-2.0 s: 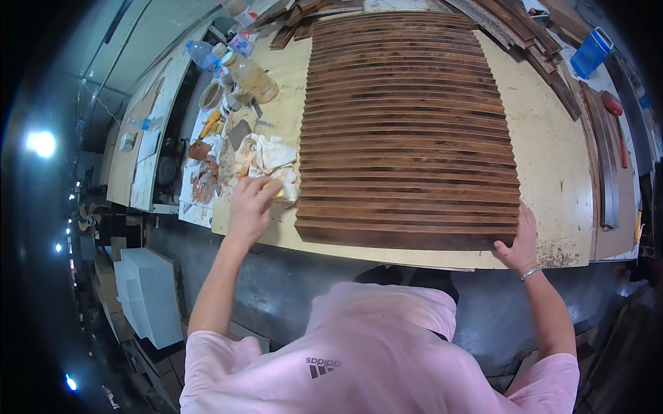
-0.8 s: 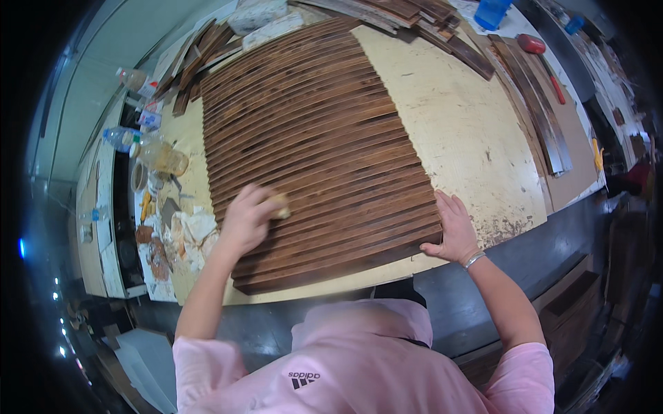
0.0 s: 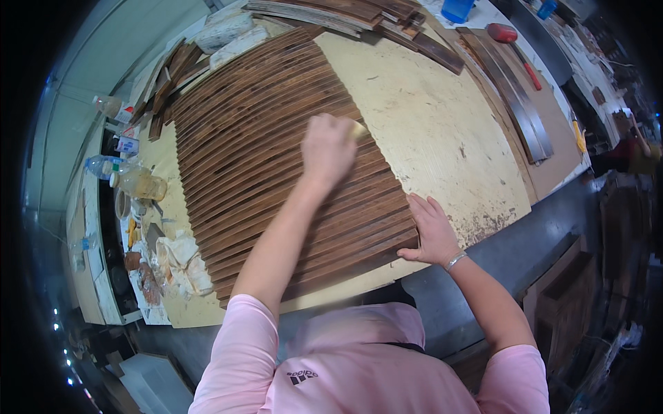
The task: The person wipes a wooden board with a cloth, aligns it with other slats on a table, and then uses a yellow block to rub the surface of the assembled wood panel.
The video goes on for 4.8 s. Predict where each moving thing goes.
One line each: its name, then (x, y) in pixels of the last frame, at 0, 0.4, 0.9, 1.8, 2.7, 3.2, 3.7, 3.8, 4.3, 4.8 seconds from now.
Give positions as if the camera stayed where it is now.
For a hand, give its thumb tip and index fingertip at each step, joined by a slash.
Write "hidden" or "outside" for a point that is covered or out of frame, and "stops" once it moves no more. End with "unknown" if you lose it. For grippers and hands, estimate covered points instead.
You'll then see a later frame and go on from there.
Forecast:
small yellow block: (355, 130) (370, 134) (222, 205) (375, 150) (319, 191) (275, 215) (263, 231) (218, 252) (258, 227) (310, 207)
left hand: (357, 137)/(356, 132) (372, 139)/(364, 128) (223, 209)/(216, 204) (378, 159)/(370, 146) (316, 199)/(314, 184) (273, 225)/(273, 210) (261, 244)/(264, 229) (217, 258)/(216, 244) (254, 233)/(262, 220) (306, 214)/(310, 206)

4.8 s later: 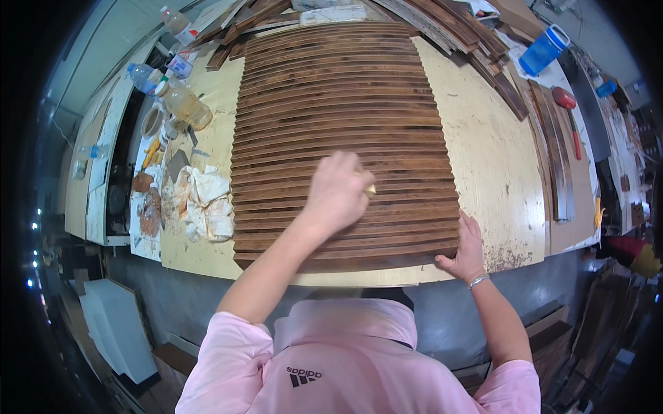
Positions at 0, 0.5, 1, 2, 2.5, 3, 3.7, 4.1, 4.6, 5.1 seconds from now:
small yellow block: (369, 187) (254, 205) (230, 214) (210, 149) (294, 117) (388, 96) (396, 84) (250, 121) (305, 106) (228, 121)
left hand: (363, 192)/(369, 186) (244, 208)/(254, 197) (222, 217)/(231, 207) (212, 154)/(211, 144) (451, 145)/(450, 138) (385, 102)/(381, 91) (400, 87)/(391, 81) (254, 122)/(241, 117) (305, 112)/(299, 100) (230, 126)/(222, 118)
right hand: (432, 257)/(460, 210) (434, 255)/(458, 209) (435, 254)/(460, 210) (430, 261)/(456, 213) (428, 270)/(450, 221) (425, 271)/(445, 221) (422, 273)/(444, 223) (424, 274)/(445, 221) (430, 278)/(450, 223) (431, 278)/(452, 224)

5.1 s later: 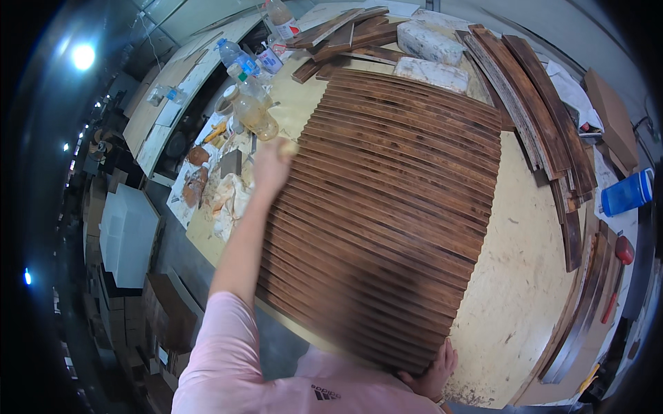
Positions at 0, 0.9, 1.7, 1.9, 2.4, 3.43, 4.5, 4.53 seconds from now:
small yellow block: (289, 149) (371, 206) (261, 172) (362, 214) (284, 180) (360, 222) (447, 244) (420, 232)
left hand: (289, 155)/(284, 143) (371, 214)/(366, 199) (273, 175)/(266, 165) (359, 220)/(358, 206) (283, 184)/(288, 173) (348, 231)/(367, 228) (431, 245)/(448, 251) (421, 239)/(438, 245)

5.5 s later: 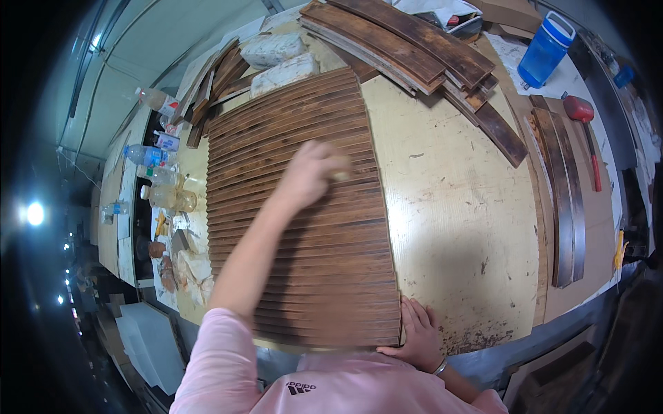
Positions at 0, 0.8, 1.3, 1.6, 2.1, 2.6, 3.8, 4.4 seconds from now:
small yellow block: (341, 170) (268, 165) (259, 165) (374, 121) (370, 126) (215, 159) (339, 138) (298, 157)
left hand: (327, 169)/(347, 167) (259, 170)/(277, 162) (260, 163)/(275, 156) (355, 124)/(374, 121) (358, 123)/(372, 120) (210, 163)/(220, 153) (325, 144)/(341, 138) (287, 162)/(300, 153)
right hand: (379, 349)/(406, 304) (388, 186)/(382, 162) (389, 185)/(385, 162) (391, 185)/(386, 162) (397, 186)/(391, 163) stops

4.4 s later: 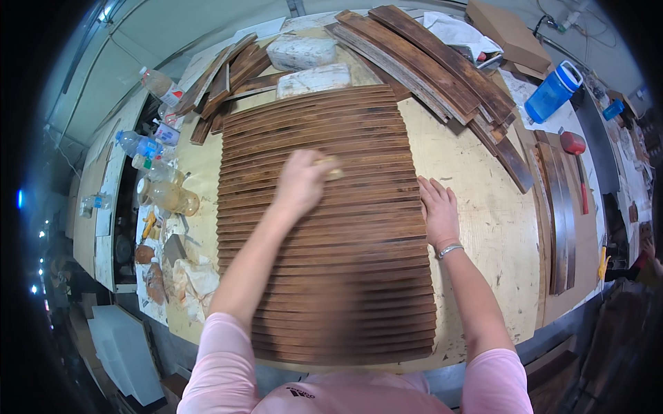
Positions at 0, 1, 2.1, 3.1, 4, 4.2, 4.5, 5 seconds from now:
small yellow block: (330, 168) (350, 149) (278, 184) (217, 182) (369, 140) (358, 116) (352, 103) (397, 111)
left hand: (318, 172)/(334, 164) (360, 155)/(346, 148) (259, 188)/(265, 178) (210, 190)/(215, 178) (360, 141)/(373, 134) (347, 122)/(360, 115) (352, 110)/(363, 101) (379, 110)/(395, 106)

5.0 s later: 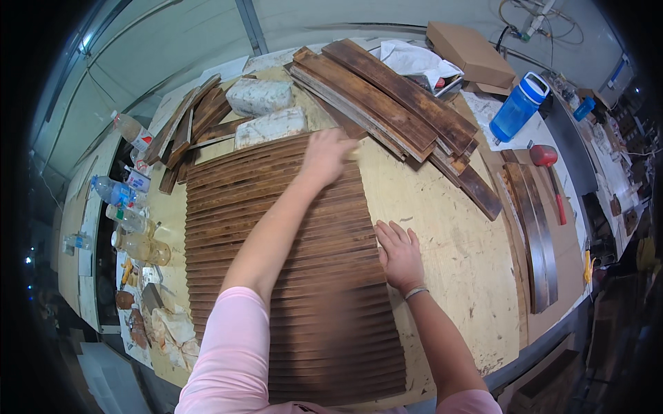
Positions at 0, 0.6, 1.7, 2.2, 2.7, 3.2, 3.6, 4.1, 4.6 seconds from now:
small yellow block: (352, 153) (314, 152) (183, 194) (289, 121) (325, 125) (204, 157) (175, 176) (211, 178) (315, 153)
left hand: (335, 154)/(350, 148) (297, 156)/(303, 147) (178, 203)/(182, 190) (296, 137)/(305, 125) (325, 127)/(319, 124) (215, 158)/(206, 153) (181, 175)/(176, 173) (204, 181)/(197, 173) (309, 163)/(303, 156)

